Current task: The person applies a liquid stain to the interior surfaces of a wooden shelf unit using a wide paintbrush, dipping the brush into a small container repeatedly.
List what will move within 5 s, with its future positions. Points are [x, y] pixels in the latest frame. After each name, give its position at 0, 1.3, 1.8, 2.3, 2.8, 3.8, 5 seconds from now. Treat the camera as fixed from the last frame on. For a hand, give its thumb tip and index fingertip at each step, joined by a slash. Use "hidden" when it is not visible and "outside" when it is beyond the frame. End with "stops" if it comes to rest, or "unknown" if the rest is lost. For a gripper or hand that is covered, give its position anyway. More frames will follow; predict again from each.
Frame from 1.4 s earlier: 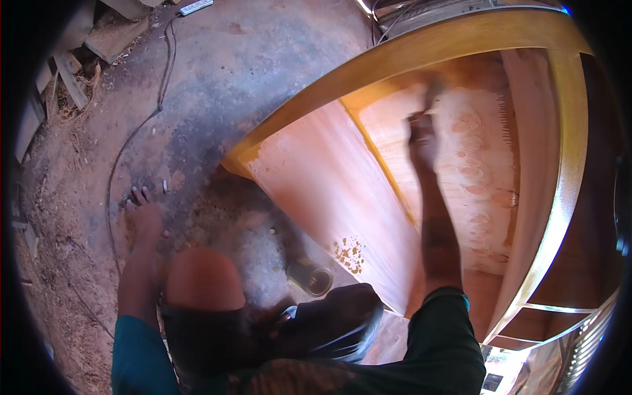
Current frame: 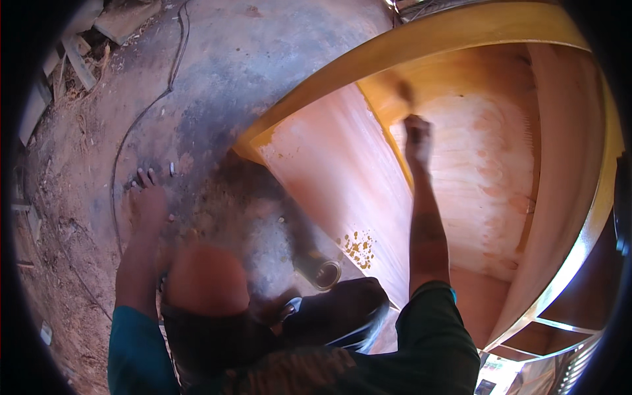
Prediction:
wide paintbrush: [409, 104] [375, 270] [344, 277] [354, 289] [353, 286] [431, 155] [497, 137]
left hand: [170, 220]/[149, 168] [155, 180]/[145, 159] [153, 178]/[142, 156] [159, 204]/[147, 161] [165, 211]/[151, 166] [159, 210]/[145, 160] [163, 215]/[144, 166]
right hand: [408, 127]/[407, 126] [385, 272]/[380, 271] [347, 282]/[342, 281] [364, 293]/[359, 289] [368, 288]/[360, 286] [437, 176]/[436, 174] [481, 158]/[483, 152]

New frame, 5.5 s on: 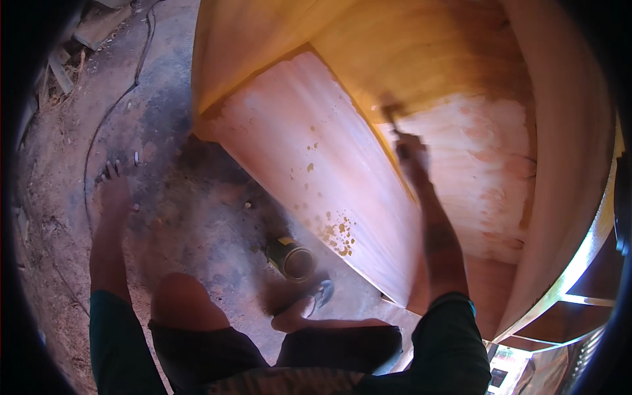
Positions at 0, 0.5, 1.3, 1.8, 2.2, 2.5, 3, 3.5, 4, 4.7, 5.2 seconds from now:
wide paintbrush: [393, 123] [373, 133] [489, 126] [409, 139] [415, 143] [502, 150] [412, 152] [390, 167] [427, 165] [314, 270] [332, 275]
left hand: [132, 213]/[114, 165] [131, 210]/[114, 161] [128, 213]/[112, 163] [128, 212]/[113, 163] [129, 207]/[113, 159] [129, 211]/[113, 162] [126, 208]/[110, 161] [123, 207]/[110, 161] [126, 200]/[115, 155] [104, 234]/[102, 235] [91, 212]/[86, 212]
right hand: [400, 140]/[399, 129] [380, 149]/[378, 138] [476, 147]/[476, 139] [421, 157]/[419, 150] [412, 164]/[413, 154] [490, 166]/[490, 158] [419, 171]/[416, 165] [393, 182]/[394, 178] [423, 185]/[425, 178] [312, 274]/[312, 268] [337, 280]/[334, 275]

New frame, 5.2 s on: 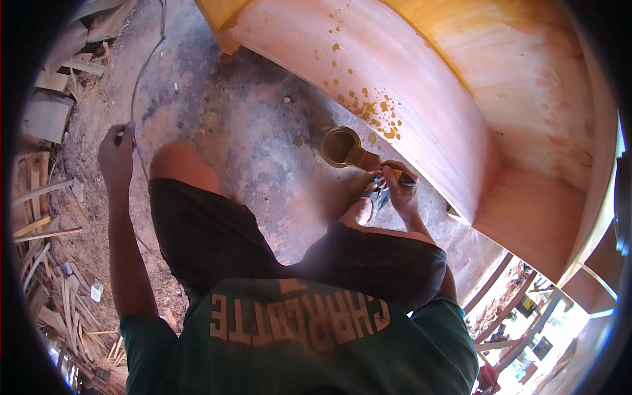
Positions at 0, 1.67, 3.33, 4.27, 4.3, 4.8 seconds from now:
wide paintbrush: [379, 165] [454, 59] [476, 66] [499, 82] [518, 74] [464, 95]
left hand: [131, 124]/[129, 130] [257, 133]/[246, 119] [268, 139]/[257, 132] [277, 134]/[267, 123] [278, 134]/[269, 124] [274, 137]/[260, 125]
right hand: [384, 170]/[381, 166] [455, 78]/[456, 68] [473, 82]/[474, 74] [503, 103]/[502, 101] [521, 104]/[520, 101] [468, 111]/[466, 104]

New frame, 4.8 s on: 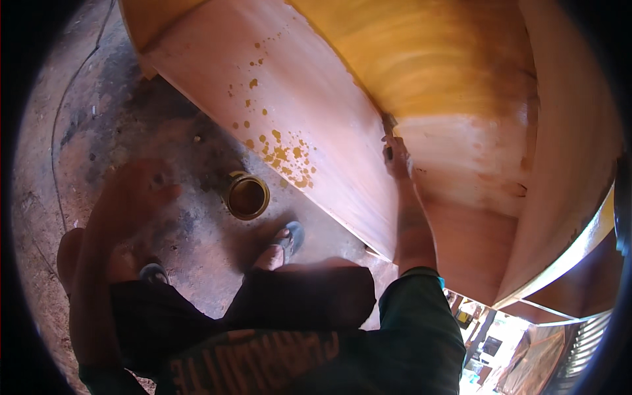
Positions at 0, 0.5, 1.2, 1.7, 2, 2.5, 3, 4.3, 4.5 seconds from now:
wide paintbrush: [389, 132] [428, 130] [392, 123] [388, 83] [473, 69] [414, 246] [321, 225] [289, 187] [317, 195]
left hand: [173, 190]/[162, 173] [176, 188]/[165, 169] [177, 199]/[171, 181] [173, 201]/[163, 183] [186, 204]/[177, 185] [221, 237]/[223, 227] [230, 287]/[235, 283] [354, 370]/[349, 365] [345, 374]/[336, 366]
right hand: [391, 148]/[389, 141] [425, 144]/[426, 138] [401, 136]/[402, 128] [377, 98]/[380, 88] [458, 96]/[462, 85] [415, 263]/[416, 252] [326, 235]/[324, 223] [297, 187]/[294, 182] [346, 190]/[332, 189]

